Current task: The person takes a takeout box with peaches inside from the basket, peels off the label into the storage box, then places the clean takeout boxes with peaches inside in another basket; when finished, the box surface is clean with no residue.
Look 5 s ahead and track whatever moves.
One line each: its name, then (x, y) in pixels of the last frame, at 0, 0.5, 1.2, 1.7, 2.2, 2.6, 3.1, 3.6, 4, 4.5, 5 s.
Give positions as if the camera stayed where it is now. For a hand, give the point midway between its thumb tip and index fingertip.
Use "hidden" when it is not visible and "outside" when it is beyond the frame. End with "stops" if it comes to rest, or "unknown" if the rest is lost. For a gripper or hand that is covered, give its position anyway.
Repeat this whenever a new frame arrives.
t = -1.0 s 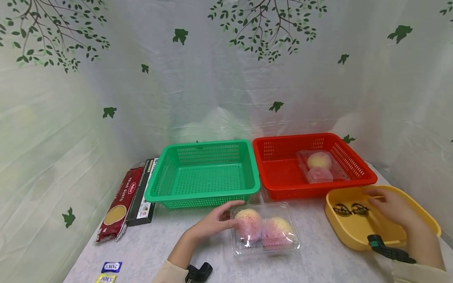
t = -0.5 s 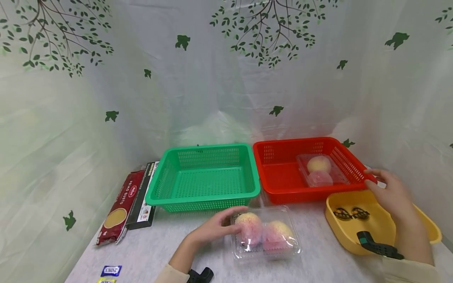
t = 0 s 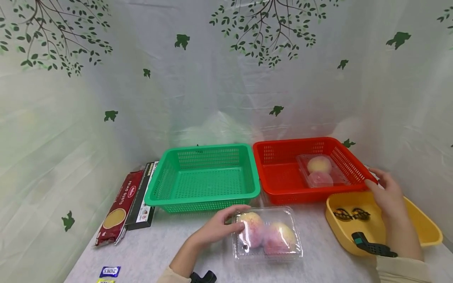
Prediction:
clear plastic takeout box with two peaches: (267, 233) (271, 239) (272, 253) (278, 246) (288, 215) (285, 177) (285, 163) (290, 164) (292, 164) (291, 172) (292, 172)
left hand: (241, 216) (245, 218) (247, 227) (251, 223) (256, 197) (257, 167) (262, 154) (273, 153) (277, 158) (277, 169) (279, 165)

